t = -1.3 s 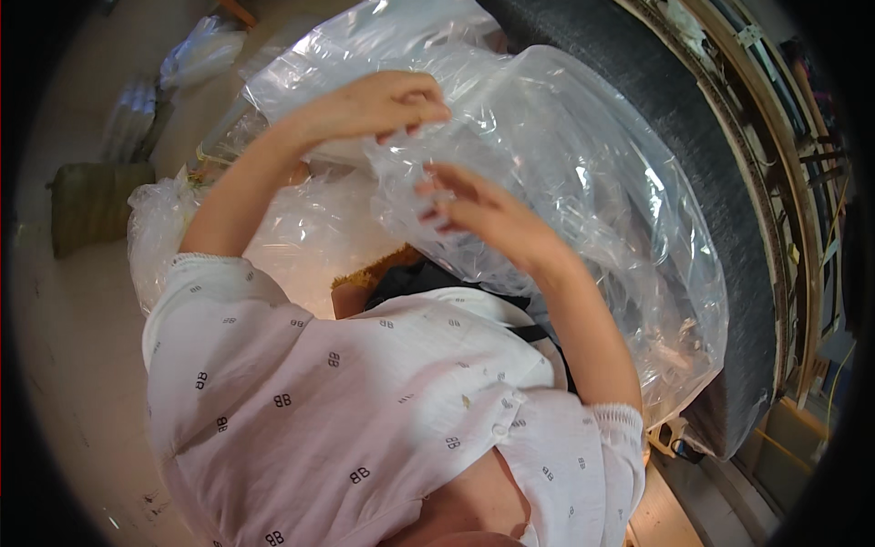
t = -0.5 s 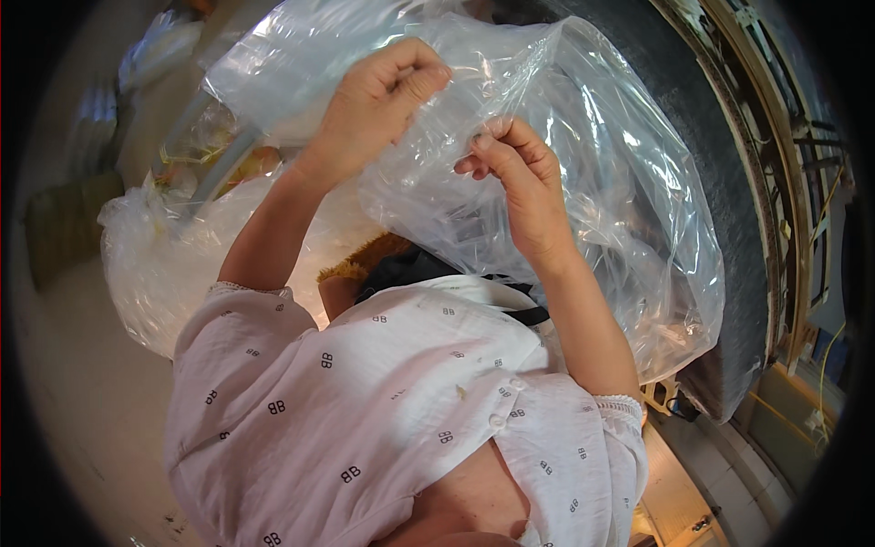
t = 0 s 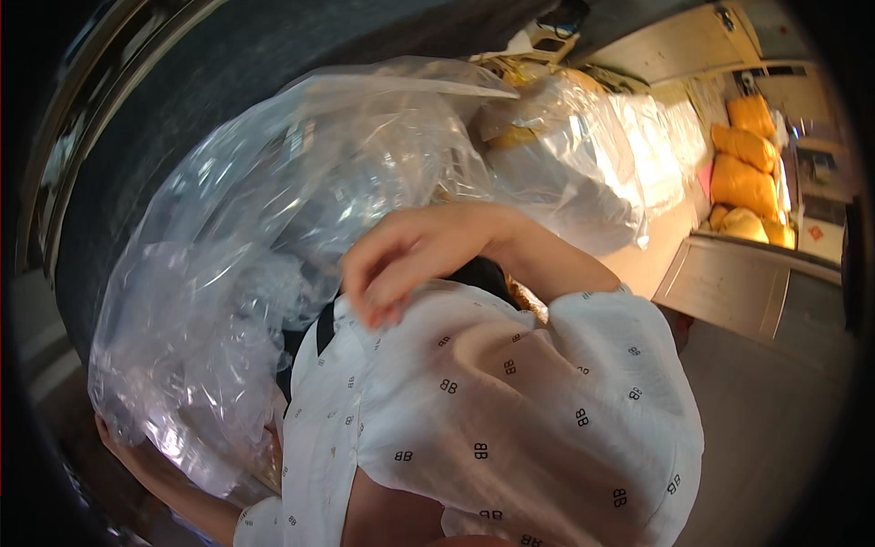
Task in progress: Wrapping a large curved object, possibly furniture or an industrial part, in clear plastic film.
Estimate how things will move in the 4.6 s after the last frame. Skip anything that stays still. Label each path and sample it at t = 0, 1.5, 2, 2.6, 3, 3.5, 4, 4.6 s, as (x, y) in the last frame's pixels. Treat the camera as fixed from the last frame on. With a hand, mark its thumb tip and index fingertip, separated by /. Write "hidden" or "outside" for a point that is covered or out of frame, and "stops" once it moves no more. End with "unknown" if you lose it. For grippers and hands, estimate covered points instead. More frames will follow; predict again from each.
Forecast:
crumpled clear plastic bag: (280, 232) (297, 215) (264, 275) (264, 275) (264, 275) hidden hidden hidden
large clear plastic bag: hidden hidden (177, 422) (171, 425) (184, 494) (262, 177) (324, 214) (394, 196)
left hand: (105, 409)/(101, 399) (198, 330)/(199, 324) (108, 356)/(110, 358) (154, 410)/(155, 405) (160, 506)/(149, 510) (127, 371)/(91, 360) (143, 160)/(134, 154) (201, 137)/(189, 126)
right hand: (377, 290)/(374, 309) (548, 155)/(544, 149) (507, 3)/outside outside (159, 390)/(101, 365) unknown

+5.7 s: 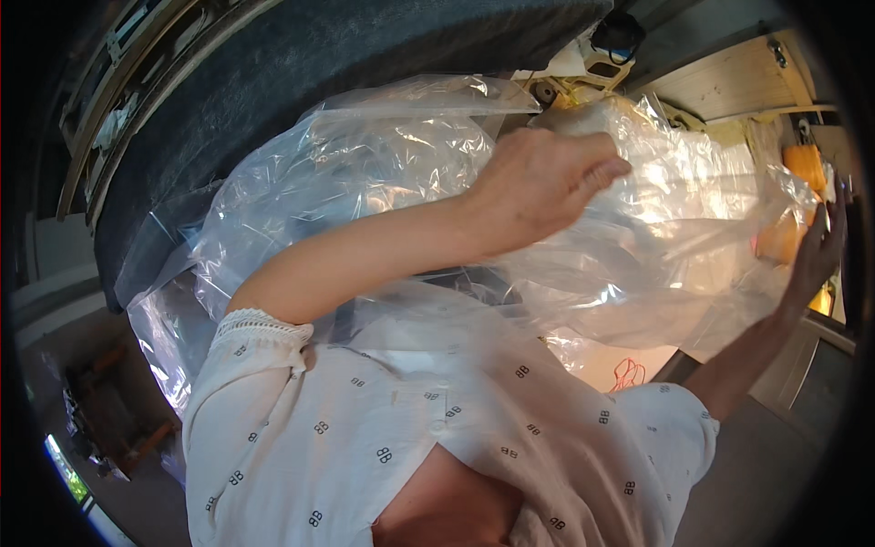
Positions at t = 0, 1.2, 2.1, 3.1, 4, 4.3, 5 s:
large clear plastic bag: (574, 267) (274, 143) (305, 163) (328, 119) (463, 124) (460, 122) (399, 128)
left hand: (635, 203)/(618, 198) (79, 227)/(86, 208) (219, 120)/(220, 130) outside (508, 19)/outside (505, 11)/outside (135, 51)/(128, 35)

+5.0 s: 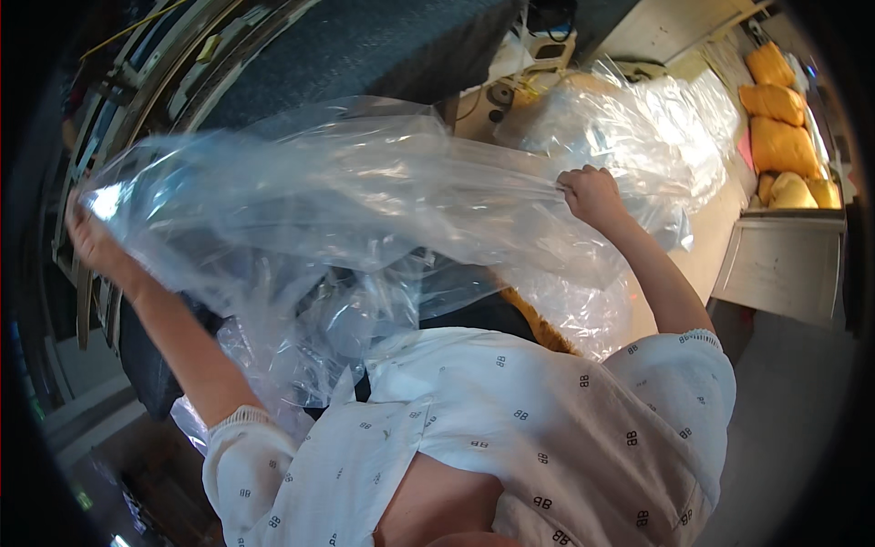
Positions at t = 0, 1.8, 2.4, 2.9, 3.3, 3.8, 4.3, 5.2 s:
large clear plastic bag: (355, 205) (310, 228) (286, 277) (236, 298) (323, 280) (319, 218) (321, 214) (257, 273)
left hand: (92, 201)/(80, 187) (129, 328)/(123, 332) (133, 367)/(135, 368) (114, 339)/(113, 339) (117, 345)/(117, 344) (125, 400)/(123, 399) (134, 382)/(131, 381) (152, 445)/(151, 439)
right hand: (570, 187)/(565, 185) outside (344, 322)/(325, 303) unknown

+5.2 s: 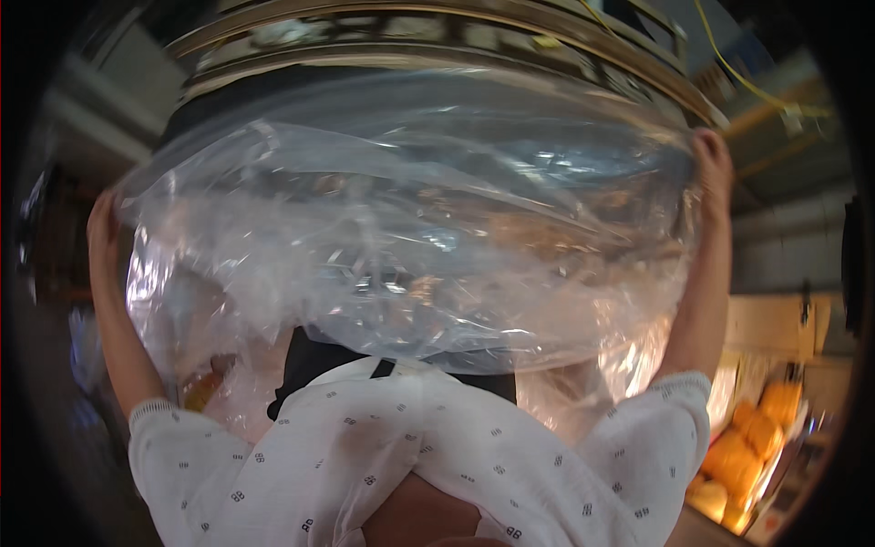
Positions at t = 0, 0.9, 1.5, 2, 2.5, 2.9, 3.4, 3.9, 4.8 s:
large clear plastic bag: (403, 226) (405, 188) (395, 179) (429, 183) (478, 226) (485, 237) (448, 227) (437, 283) (435, 244)
left hand: (107, 197)/(111, 190) (211, 64)/(214, 66) (176, 90)/(176, 87) (189, 76)/(192, 81) (339, 20)/(343, 7) (598, 137)/(587, 145) (130, 213)/(130, 212) (148, 141)/(149, 139) (159, 132)/(150, 134)
right hand: (697, 138)/(698, 132) (701, 150)/(703, 150) (714, 143)/(707, 141) (733, 179)/(726, 176) (698, 224)/(691, 217) (681, 180)/(693, 168) (622, 161)/(622, 152) (728, 355)/(732, 349) (705, 192)/(702, 194)

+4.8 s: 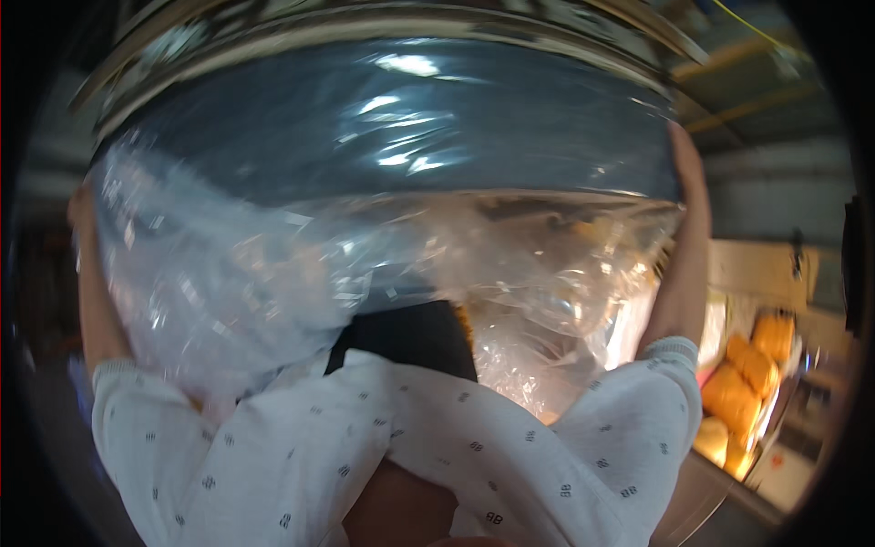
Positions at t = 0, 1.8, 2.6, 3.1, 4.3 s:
large clear plastic bag: (369, 219) (359, 305) (385, 210) (385, 207) (351, 195)
left hand: (116, 152)/(109, 155) (153, 112)/(157, 112) (104, 179)/(102, 177) (103, 181)/(102, 175) (72, 216)/(80, 202)

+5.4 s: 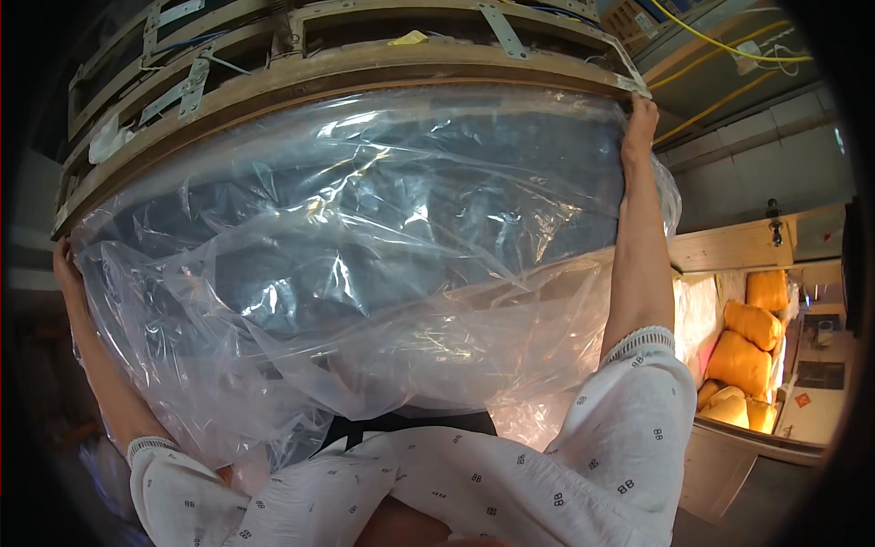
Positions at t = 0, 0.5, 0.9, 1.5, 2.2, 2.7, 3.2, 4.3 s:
large clear plastic bag: (362, 260) (358, 275) (383, 313) (403, 352) (298, 336) (318, 371) (395, 313) (359, 349)
left hand: (60, 240)/(67, 233) (36, 264)/(36, 260) (112, 178)/(109, 156) (193, 302)/(197, 315) (78, 254)/(78, 258) (83, 257)/(81, 260) (98, 263)/(101, 259) (85, 308)/(86, 301)
right hand: (630, 95)/(631, 103) (686, 158)/(672, 154) (665, 196)/(649, 198) (555, 207)/(577, 173) (602, 281)/(611, 266) (552, 360)/(571, 331) unknown

